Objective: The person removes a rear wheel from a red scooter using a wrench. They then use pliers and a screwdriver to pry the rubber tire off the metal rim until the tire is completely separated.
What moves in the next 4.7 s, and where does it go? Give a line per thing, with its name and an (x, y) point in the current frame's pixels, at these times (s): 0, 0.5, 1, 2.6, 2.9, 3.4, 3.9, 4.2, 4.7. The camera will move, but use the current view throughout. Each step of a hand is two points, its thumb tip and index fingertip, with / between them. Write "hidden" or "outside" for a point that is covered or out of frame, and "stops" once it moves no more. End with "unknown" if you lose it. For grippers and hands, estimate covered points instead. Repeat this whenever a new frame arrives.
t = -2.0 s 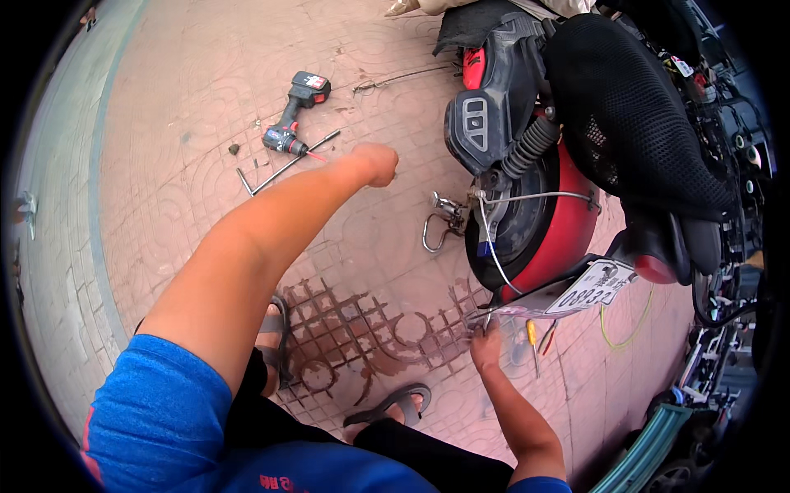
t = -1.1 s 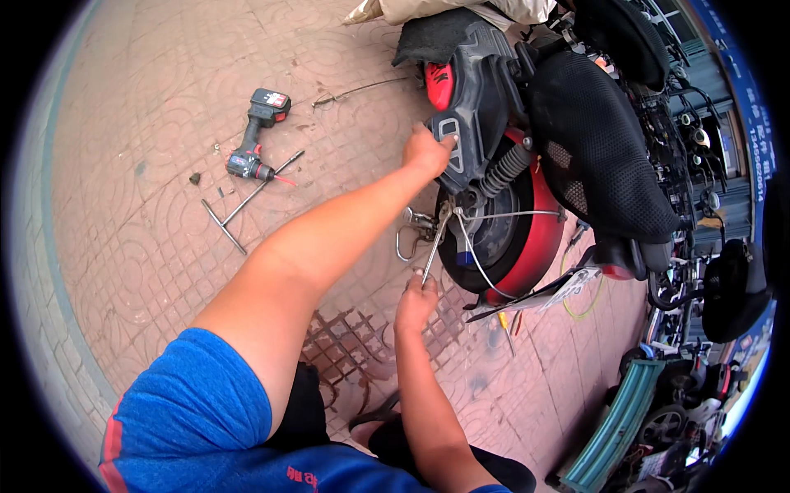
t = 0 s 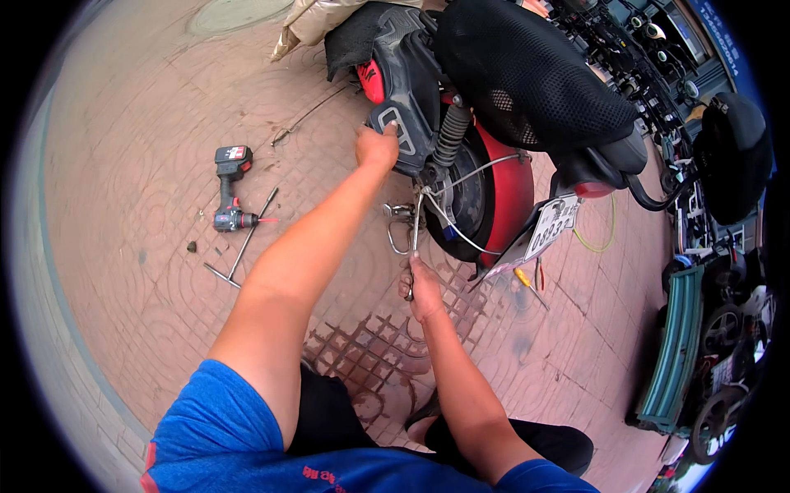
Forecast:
silver wrench: (416, 234) (422, 228) (428, 227) (372, 314) (468, 335) (498, 313) (496, 320) stops
left hand: (393, 123)/(367, 131) (392, 125)/(371, 137) (388, 124)/(373, 137) (415, 196)/(402, 199) (411, 193)/(403, 196) (412, 191)/(405, 190) (413, 184)/(409, 192) stops
right hand: (416, 252)/(404, 267) (419, 255)/(409, 272) (430, 254)/(421, 274) (391, 331)/(401, 333) (491, 343)/(496, 344) (511, 311)/(512, 311) (501, 319)/(499, 316) (504, 329)/(501, 325) (501, 327)/(500, 323)

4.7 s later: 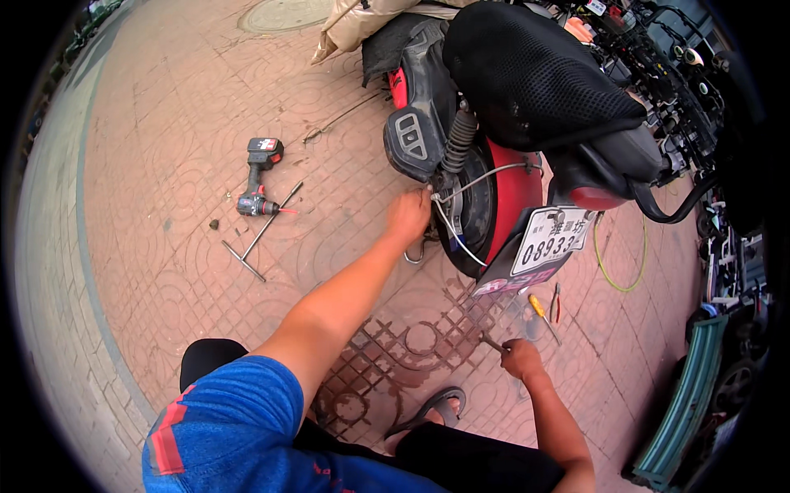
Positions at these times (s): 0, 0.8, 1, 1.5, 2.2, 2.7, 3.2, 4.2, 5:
silver wrench: (496, 345) (494, 348) (494, 346) (496, 347) (495, 345) (495, 346) (494, 345) (574, 329) (574, 329)
black rubber mud flap: (509, 276) (509, 276) (509, 276) (509, 276) (509, 276) (509, 276) (509, 276) (514, 287) (532, 299)
left hand: (428, 191)/(422, 198) (424, 193)/(420, 202) (424, 192)/(418, 202) (428, 191)/(420, 202) (423, 193)/(418, 202) (425, 194)/(418, 199) (421, 189)/(415, 203) (479, 283)/(478, 276) (491, 320)/(492, 314)
right hand: (503, 352)/(503, 349) (504, 352)/(501, 350) (504, 352)/(502, 350) (504, 352)/(503, 350) (503, 349)/(501, 347) (504, 348)/(502, 347) (502, 348)/(501, 346) (521, 295)/(516, 282) (550, 311)/(549, 294)

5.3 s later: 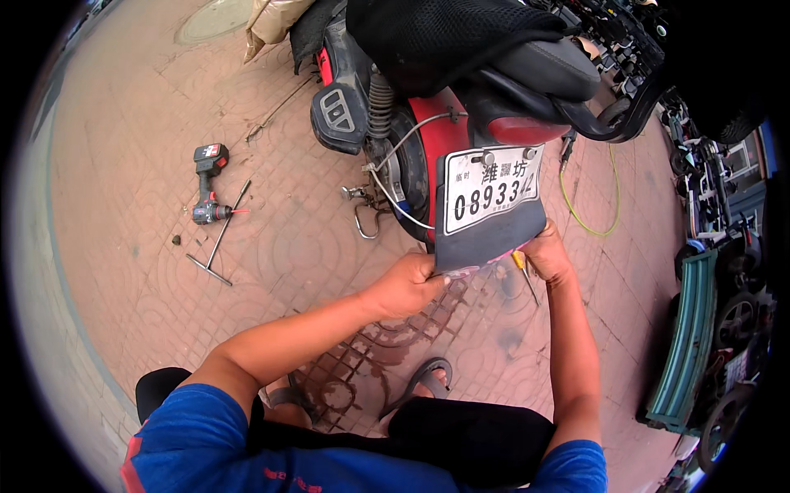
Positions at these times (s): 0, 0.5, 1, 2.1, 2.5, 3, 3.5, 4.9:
scooter rear wheel with black tire: (407, 182) (407, 182) (407, 182) (426, 175) (422, 175) (420, 177) (423, 204) (435, 220)
black rubber mud flap: (489, 244) (424, 190) (469, 225) stops
left hand: (446, 286)/(462, 277) (419, 175)/(432, 162) (396, 232)/(402, 232) (466, 257)/(471, 247) (462, 252)/(470, 247) (462, 254)/(471, 248) (465, 248)/(478, 254) (399, 223)/(415, 219)
right hand: (509, 241)/(509, 227) (495, 184)/(499, 171) (480, 232)/(461, 233) (460, 265)/(473, 249) (460, 267)/(474, 252) (458, 270)/(473, 255) (458, 289)/(477, 275) (447, 233)/(430, 216)

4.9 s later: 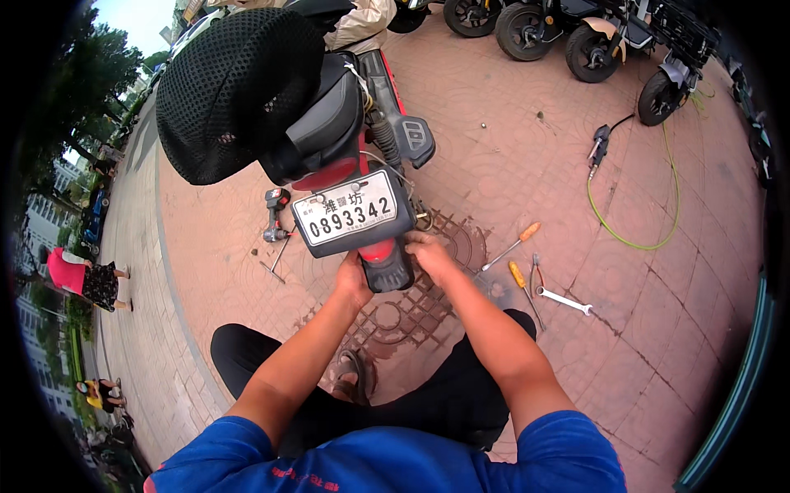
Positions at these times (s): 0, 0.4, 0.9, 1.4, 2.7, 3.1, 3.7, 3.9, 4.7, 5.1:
scooter rear wheel with black tire: (405, 240) (403, 252) (419, 263) (430, 263) (459, 244) (443, 235) (429, 231) (440, 231) (449, 231) (451, 234)
left hand: (358, 243)/(378, 240) (356, 240)/(379, 239) (368, 247)/(386, 241) (364, 240)/(384, 234) (372, 241)/(391, 234) (352, 252)/(365, 243) (346, 253)/(363, 257) (341, 255)/(355, 258) (386, 273)/(392, 263) (392, 284)/(394, 275)
right hand: (406, 251)/(401, 237) (410, 261)/(408, 243) (422, 279)/(428, 255) (425, 281)/(452, 262) (474, 242)/(491, 209) (430, 228)/(434, 198) (449, 214)/(435, 191) (475, 210)/(455, 185) (474, 159)/(474, 176) (460, 160)/(457, 173)

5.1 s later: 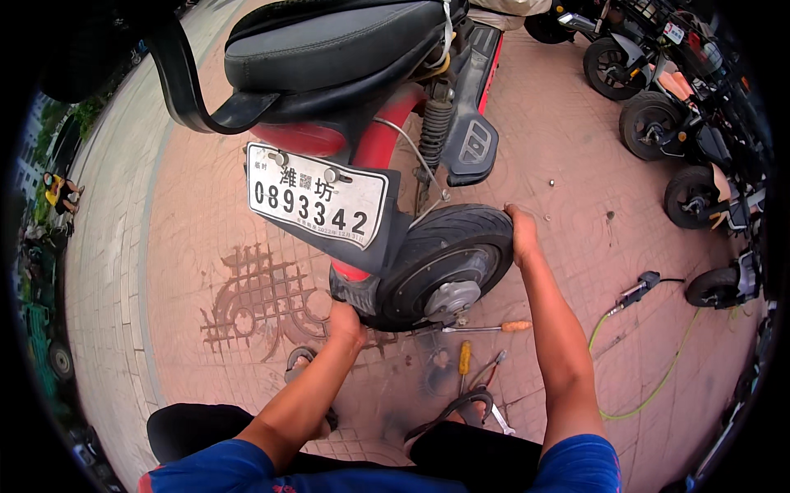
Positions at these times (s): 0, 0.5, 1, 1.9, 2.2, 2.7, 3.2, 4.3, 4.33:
scooter rear wheel with black tire: (442, 271) (459, 265) (438, 257) (431, 270) (437, 268) (426, 275) (438, 273) (401, 286) (402, 285)
left hand: (344, 282)/(354, 271) (372, 304)/(383, 292) (321, 291)/(332, 268) (351, 286)/(370, 278) (350, 291)/(369, 282) (336, 289)/(346, 286) (341, 299)/(352, 296) (306, 287)/(320, 280) (307, 287)/(321, 280)
right hand: (508, 204)/(495, 215) (514, 183)/(502, 196) (478, 177)/(473, 187) (492, 208)/(482, 211) (517, 200)/(497, 211) (507, 212)/(488, 221) (513, 203)/(493, 213) (492, 227)/(471, 234) (493, 226)/(472, 233)

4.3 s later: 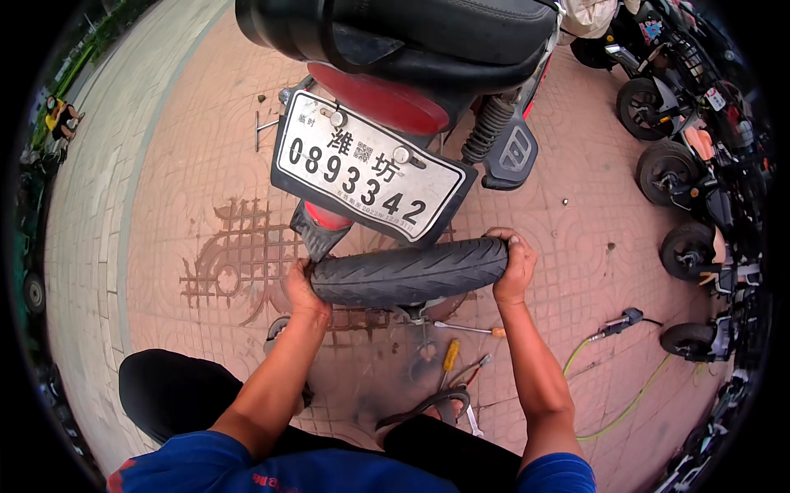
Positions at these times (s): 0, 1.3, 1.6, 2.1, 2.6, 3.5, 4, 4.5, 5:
scooter rear wheel with black tire: (410, 276) (532, 248) (532, 249) (509, 276) (506, 278) (505, 276) (513, 280) (511, 277) (508, 272)
left hand: (305, 259)/(321, 254) (503, 296)/(497, 240) (490, 287)/(489, 233) (481, 310)/(493, 255) (467, 317)/(480, 267) (471, 313)/(483, 259) (475, 320)/(475, 263) (474, 324)/(465, 269) (482, 324)/(470, 275)
right hand: (516, 237)/(492, 237) (592, 196)/(571, 193) (597, 208)/(578, 201) (574, 230)/(572, 239) (488, 226)/(488, 230) (543, 203)/(540, 203) (558, 280)/(561, 273) (555, 215)/(556, 192) (533, 206)/(529, 202)

